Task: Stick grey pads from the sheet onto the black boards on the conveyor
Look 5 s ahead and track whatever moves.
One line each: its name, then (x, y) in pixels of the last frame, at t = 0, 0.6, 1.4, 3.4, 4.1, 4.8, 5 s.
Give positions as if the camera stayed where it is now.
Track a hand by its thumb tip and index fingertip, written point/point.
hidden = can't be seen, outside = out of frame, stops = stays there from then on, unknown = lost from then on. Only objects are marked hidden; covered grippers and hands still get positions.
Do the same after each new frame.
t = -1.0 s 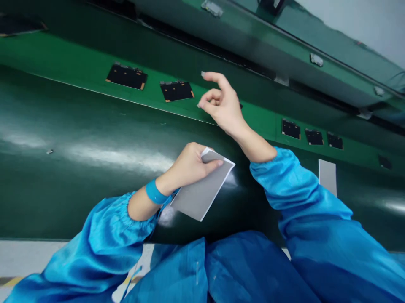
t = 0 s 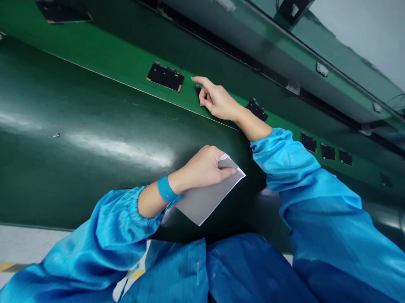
grey pad sheet with white backing: (208, 190) (208, 191) (207, 192) (210, 186) (212, 170) stops
small grey pad: (192, 78) (204, 85) hidden hidden hidden hidden hidden
left hand: (235, 170)/(229, 175) (235, 171)/(230, 173) (234, 173)/(230, 177) (234, 168)/(228, 170) (227, 149)/(216, 152) (235, 153)/(214, 158) (232, 154)/(214, 158)
right hand: (199, 104)/(190, 84) (208, 111)/(201, 89) (179, 90)/(185, 93) (199, 90)/(214, 99) (228, 143)/(229, 145) (226, 145)/(227, 141) (229, 146)/(228, 140)

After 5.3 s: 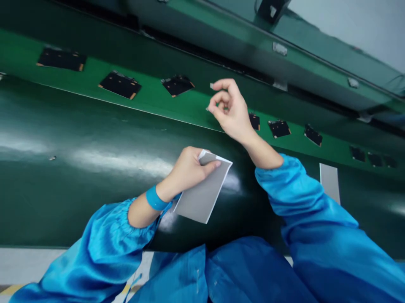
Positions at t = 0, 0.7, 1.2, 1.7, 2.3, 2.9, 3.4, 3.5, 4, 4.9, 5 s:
grey pad sheet with white backing: (203, 187) (200, 189) (200, 190) (202, 194) (201, 198) (201, 197) (197, 179) (197, 174) stops
small grey pad: (211, 85) (174, 83) (184, 87) (184, 80) (157, 100) (171, 104) (189, 111) (189, 111) (189, 111) (189, 111) hidden
small grey pad: hidden hidden hidden hidden hidden hidden hidden hidden hidden (204, 132) (212, 115)
left hand: (220, 163)/(207, 170) (219, 165)/(206, 172) (219, 165)/(205, 172) (221, 170)/(206, 176) (224, 175)/(214, 181) (224, 174)/(217, 180) (214, 155)/(203, 161) (212, 151)/(201, 156) (214, 152)/(193, 159) (210, 152)/(195, 159) (213, 153)/(201, 159)
right hand: (202, 108)/(206, 92) (188, 99)/(175, 88) (197, 101)/(183, 90) (181, 96)/(183, 85) (154, 101)/(159, 102) (167, 106)/(173, 104) (182, 108)/(196, 107) (191, 117)/(204, 120) (205, 143)/(208, 149) (206, 140)/(206, 133) (205, 127)/(209, 117)

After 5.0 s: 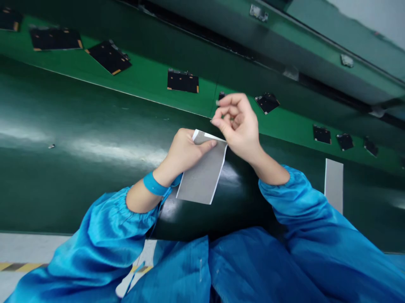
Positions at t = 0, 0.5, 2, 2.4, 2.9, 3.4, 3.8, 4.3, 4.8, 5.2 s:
grey pad sheet with white backing: (202, 167) (201, 171) (203, 185) (201, 189) (201, 189) (199, 176) (201, 167) (201, 167) (200, 169) (202, 171)
small grey pad: (217, 103) (174, 76) (154, 62) (148, 71) (161, 76) hidden hidden hidden hidden hidden
small grey pad: hidden hidden hidden hidden hidden hidden hidden (206, 127) (193, 118) (166, 75)
left hand: (217, 144)/(204, 150) (218, 147)/(207, 154) (225, 162)/(215, 169) (228, 166)/(220, 172) (228, 167)/(216, 174) (221, 152)/(208, 158) (217, 139)/(197, 149) (219, 141)/(195, 149) (210, 143)/(197, 151) (218, 146)/(209, 154)
right hand: (209, 116)/(214, 106) (177, 92)/(176, 81) (154, 67)/(163, 66) (148, 73)/(151, 67) (154, 78)/(163, 74) unknown

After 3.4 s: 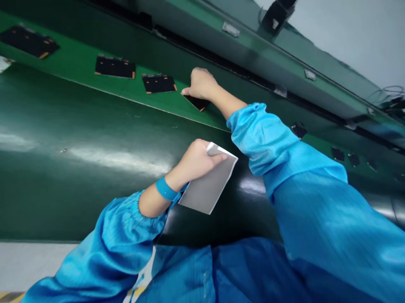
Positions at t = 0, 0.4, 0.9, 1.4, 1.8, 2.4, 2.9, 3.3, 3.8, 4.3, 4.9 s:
grey pad sheet with white backing: (208, 179) (211, 170) (210, 171) (209, 173) (210, 175) (210, 177) (211, 178) (210, 178) (210, 179) (211, 179) (207, 160)
small grey pad: hidden hidden (216, 135) (206, 127) (178, 89) (190, 95) (209, 79) (178, 97) (184, 104) hidden hidden
left hand: (228, 158)/(216, 163) (225, 146)/(206, 154) (226, 148)/(205, 155) (218, 149)/(206, 156) (225, 152)/(216, 159) (225, 155)/(221, 160) (227, 156)/(222, 162) (227, 156)/(220, 164) (227, 157)/(218, 165) (227, 156)/(220, 163) (215, 136)/(207, 137)

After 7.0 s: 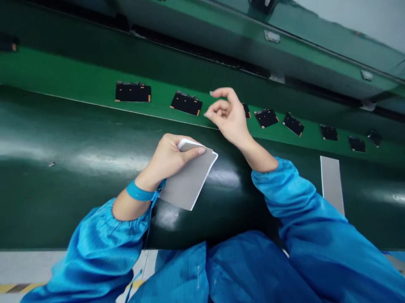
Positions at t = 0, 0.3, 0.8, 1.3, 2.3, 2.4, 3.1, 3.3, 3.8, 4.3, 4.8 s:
small grey pad: (211, 93) (178, 87) (189, 93) (197, 95) (170, 100) (178, 98) (229, 107) (233, 107) (227, 108) (221, 109) (219, 120)
left hand: (207, 150)/(201, 151) (209, 153)/(205, 155) (211, 155)/(208, 157) (211, 156)/(209, 158) (211, 158)/(211, 160) (211, 157)/(212, 160) (214, 159)/(212, 161) stops
right hand: (202, 115)/(207, 99) (182, 108)/(177, 91) (189, 110)/(187, 95) (196, 111)/(195, 98) (171, 104)/(175, 101) (180, 106)/(183, 100) (229, 120)/(232, 109) (231, 120)/(235, 110) (240, 122)/(242, 110) (220, 115)/(228, 109) (222, 124)/(222, 123)

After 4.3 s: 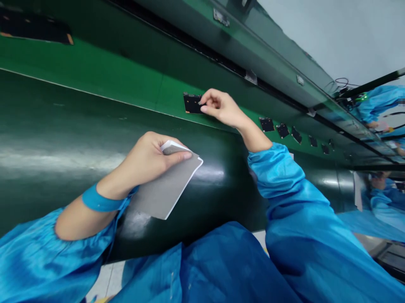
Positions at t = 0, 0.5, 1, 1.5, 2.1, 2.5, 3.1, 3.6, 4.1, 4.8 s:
grey pad sheet with white backing: (167, 180) (167, 180) (168, 180) (166, 175) (167, 171) (167, 172) (168, 182) stops
small grey pad: (200, 103) (198, 114) hidden hidden hidden hidden hidden hidden hidden hidden
small grey pad: hidden hidden hidden hidden hidden (188, 137) (145, 39) (137, 52) (153, 62) (166, 70)
left hand: (193, 154)/(190, 156) (193, 154)/(190, 155) (194, 154)/(190, 156) (189, 149)/(184, 150) (185, 144)/(179, 144) (186, 145)/(179, 145) (193, 152)/(189, 157) stops
right hand: (199, 108)/(207, 104) (200, 119)/(200, 117) (212, 121)/(210, 120) (201, 122)/(212, 121) (195, 144)/(199, 149) (193, 145)/(190, 144) (145, 87)/(144, 52) (143, 88)/(133, 61) (157, 91)/(149, 69) (168, 98)/(164, 78)

